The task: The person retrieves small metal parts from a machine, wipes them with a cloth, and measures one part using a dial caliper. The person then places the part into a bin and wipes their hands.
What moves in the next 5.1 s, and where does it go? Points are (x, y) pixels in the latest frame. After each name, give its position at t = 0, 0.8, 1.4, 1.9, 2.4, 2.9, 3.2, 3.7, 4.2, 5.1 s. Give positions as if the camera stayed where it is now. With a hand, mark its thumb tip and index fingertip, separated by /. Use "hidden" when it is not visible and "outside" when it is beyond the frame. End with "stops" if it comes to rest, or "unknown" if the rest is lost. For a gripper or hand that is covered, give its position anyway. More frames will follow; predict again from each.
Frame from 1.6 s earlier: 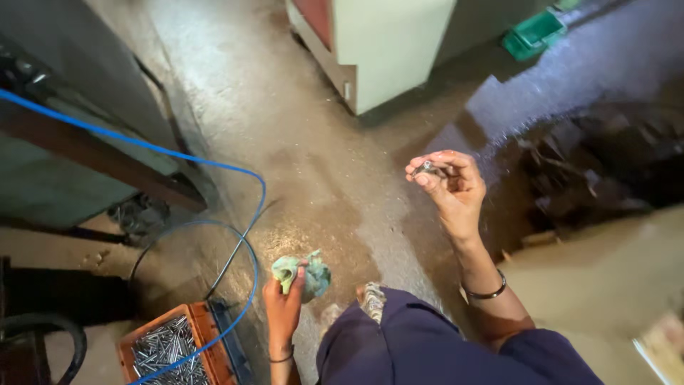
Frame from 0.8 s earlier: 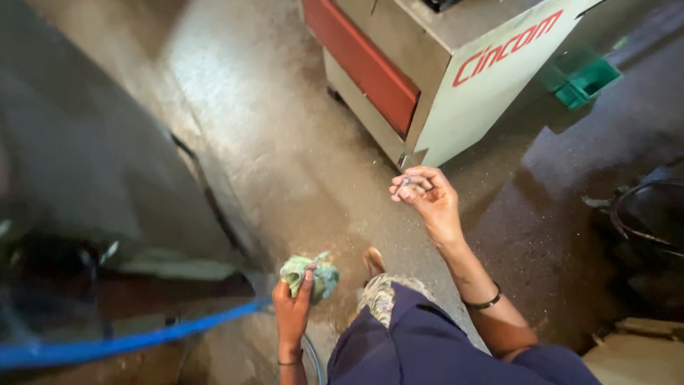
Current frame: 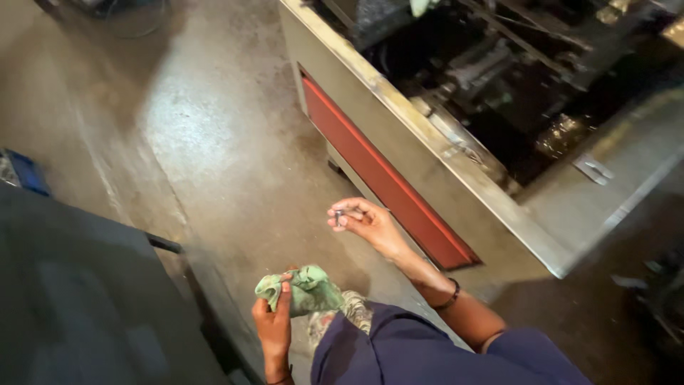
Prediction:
green cloth rag: (303, 290) (283, 149) (430, 185) (435, 240) (429, 248) (427, 241) (440, 236) (445, 242) (436, 244) (459, 256)
small metal pin: (338, 216) (324, 112) (580, 167) (552, 186) (524, 205) (497, 223) (499, 211) (500, 215) (497, 216) (501, 236)
silver slotted snap gauge: (593, 170) (593, 170) (593, 170) (562, 183) (491, 213) (474, 203) (489, 198) (499, 203) (501, 207) (509, 218)
left hand: (286, 284)/(287, 277) (277, 139)/(285, 142) (460, 171)/(480, 150) (487, 223)/(495, 238) (472, 217)/(478, 238) (463, 196)/(466, 211) (476, 184)/(480, 205) (488, 189)/(494, 214) (493, 193)/(490, 216) (498, 202)/(504, 231)
right hand: (343, 219)/(336, 208) (323, 117)/(323, 109) (576, 175)/(585, 163) (559, 196)/(563, 189) (503, 244)/(499, 223) (497, 228)/(506, 220) (510, 217)/(512, 212) (512, 223)/(508, 213) (505, 221)/(502, 212) (519, 230)/(504, 226)

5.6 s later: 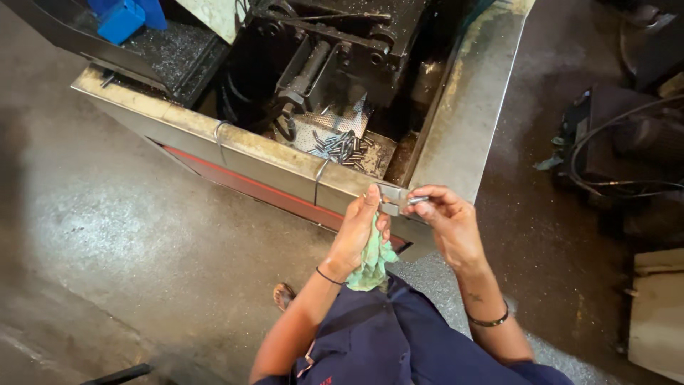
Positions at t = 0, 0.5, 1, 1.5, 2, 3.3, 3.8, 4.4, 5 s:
green cloth rag: (372, 260) (376, 263) (371, 270) (378, 266) (368, 269) (377, 261) (373, 264) (358, 270) (354, 262)
small metal pin: (418, 200) (412, 208) (404, 217) (423, 216) (416, 227) (414, 205) (408, 215) (411, 229) (450, 226)
silver slotted snap gauge: (390, 199) (393, 206) (394, 212) (413, 212) (407, 221) (395, 200) (398, 209) (399, 220) (355, 193)
left hand: (371, 189)/(390, 207) (377, 193)/(393, 211) (380, 201)/(392, 218) (400, 200)/(411, 215) (399, 208)/(401, 228) (378, 190)/(395, 205) (382, 196)/(399, 213) (391, 208)/(393, 227) (344, 186)/(365, 201)
right hand: (420, 206)/(417, 194) (416, 214)/(413, 202) (407, 216)/(404, 208) (421, 217)/(420, 207) (414, 222)/(412, 219) (412, 209)/(414, 199) (410, 215)/(413, 207) (405, 223)/(405, 220) (444, 216)/(440, 217)

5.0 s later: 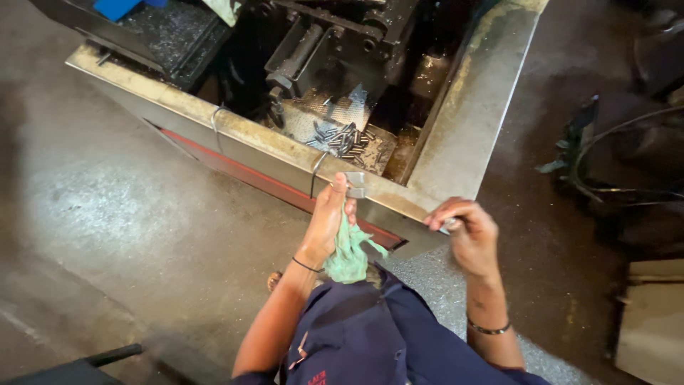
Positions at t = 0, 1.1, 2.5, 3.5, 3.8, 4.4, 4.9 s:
green cloth rag: (348, 255) (361, 261) (385, 258) (165, 228) (33, 240) outside outside
small metal pin: (448, 224) (402, 212) (461, 204) (196, 193) (81, 199) outside outside
silver slotted snap gauge: (354, 185) (390, 207) (439, 197) hidden hidden hidden hidden
left hand: (343, 178)/(363, 194) (375, 192)/(388, 212) (438, 209)/(431, 184) (179, 201)/(177, 194) (51, 215)/(45, 207) outside outside
right hand: (443, 213)/(438, 214) (404, 215)/(408, 211) (457, 209)/(466, 200) (201, 200)/(198, 184) (97, 206)/(92, 193) outside outside

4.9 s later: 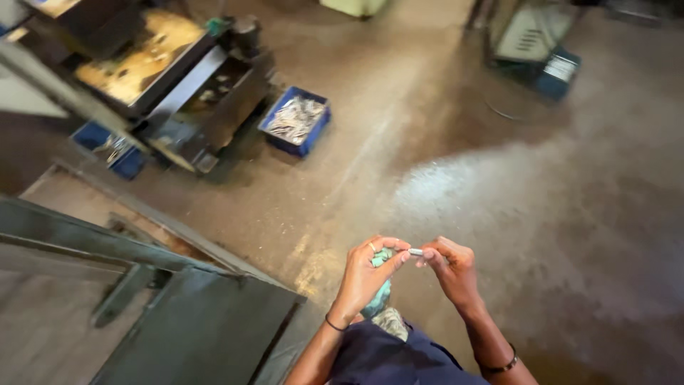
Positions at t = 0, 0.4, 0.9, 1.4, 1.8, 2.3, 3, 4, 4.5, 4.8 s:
green cloth rag: (378, 282) (312, 214) (244, 145) (190, 164) (157, 229) (175, 245) (176, 261) (170, 264) (160, 256) (155, 253)
small metal pin: (416, 252) (330, 181) (246, 106) (167, 135) (109, 214) (55, 270) (47, 280) (40, 277) (51, 275) (70, 276)
dark slotted snap gauge: hidden hidden (56, 305) (56, 305) (56, 305) (56, 305) (56, 305) (63, 295) (69, 287) (70, 281)
left hand: (404, 257)/(405, 248) (319, 190)/(315, 186) (241, 113)/(238, 114) (168, 139)/(168, 143) (108, 225)/(104, 230) (102, 291)/(95, 298) (76, 313)/(66, 340) (81, 294)/(61, 329) (68, 300)/(73, 304) (63, 307)/(72, 301)
right hand: (423, 249)/(421, 255) (337, 186)/(335, 178) (250, 107)/(244, 105) (170, 133)/(168, 133) (97, 206)/(95, 213) (43, 270)/(43, 284) (50, 284)/(32, 297) (38, 282)/(21, 295) (49, 278)/(39, 294) (62, 275)/(56, 287)

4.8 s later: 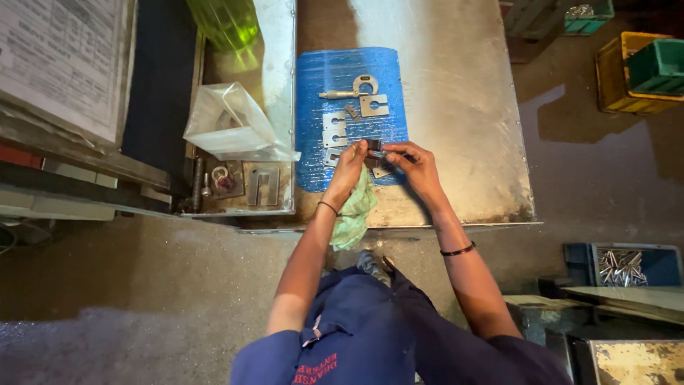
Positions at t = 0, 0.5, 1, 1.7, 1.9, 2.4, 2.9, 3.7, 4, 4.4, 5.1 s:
green cloth rag: (354, 212) (356, 213) (356, 214) (356, 213) (356, 213) (354, 215) (357, 214) (357, 214) (358, 214) (370, 220) (355, 229)
small metal pin: (377, 154) (376, 155) (380, 159) (379, 155) (377, 156) (380, 161) (382, 163) (386, 156) (391, 160) (417, 162) (364, 165)
dark slotted snap gauge: (374, 151) (373, 152) (378, 156) (376, 151) (374, 152) (379, 157) (381, 159) (386, 151) (391, 154) (367, 147) hidden
left hand: (367, 133)/(380, 140) (369, 134)/(380, 142) (376, 136)/(381, 149) (369, 131)/(380, 143) (369, 133)/(381, 146) (376, 137)/(380, 143) (381, 138)/(384, 146) (381, 129)/(391, 146) (384, 130)/(401, 147) (361, 125)/(378, 136) (362, 172)/(364, 158)
right hand: (382, 150)/(378, 141) (378, 152)/(374, 143) (377, 153)/(379, 151) (379, 153)/(384, 144) (377, 155)/(380, 146) (377, 159)/(384, 153) (378, 157)/(382, 154) (382, 148)/(385, 145) (386, 151)/(390, 148) (410, 145)/(399, 151) (356, 167)/(355, 152)

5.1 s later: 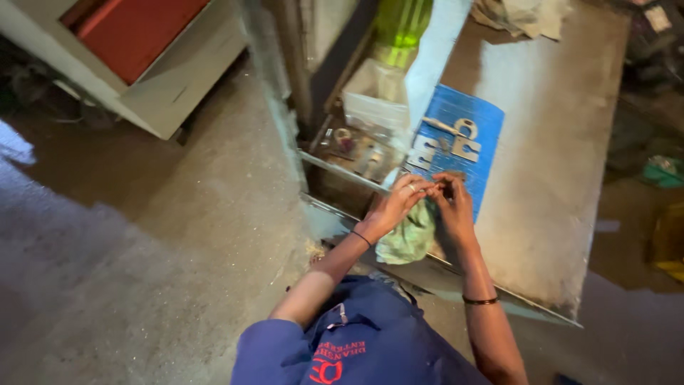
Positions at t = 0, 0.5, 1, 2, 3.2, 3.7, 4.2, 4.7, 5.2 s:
small metal pin: (433, 186) hidden hidden (438, 207) (424, 205) stops
dial caliper: hidden hidden hidden (478, 217) (458, 215) (460, 219) (459, 224) (453, 221) (454, 221)
left hand: (427, 193)/(434, 181) (369, 170)/(364, 165) (371, 171)/(367, 169) (437, 208)/(442, 201) (422, 204)/(427, 192) (427, 204)/(432, 192) (428, 208)/(431, 195) (420, 202)/(420, 189) (421, 204)/(420, 191)
right hand: (427, 184)/(432, 171) (378, 140)/(373, 119) (383, 147)/(377, 123) (470, 235)/(503, 225) (450, 234)/(501, 208) (454, 238)/(473, 234) (449, 241)/(477, 226) (446, 248)/(462, 237) (449, 245)/(460, 239)

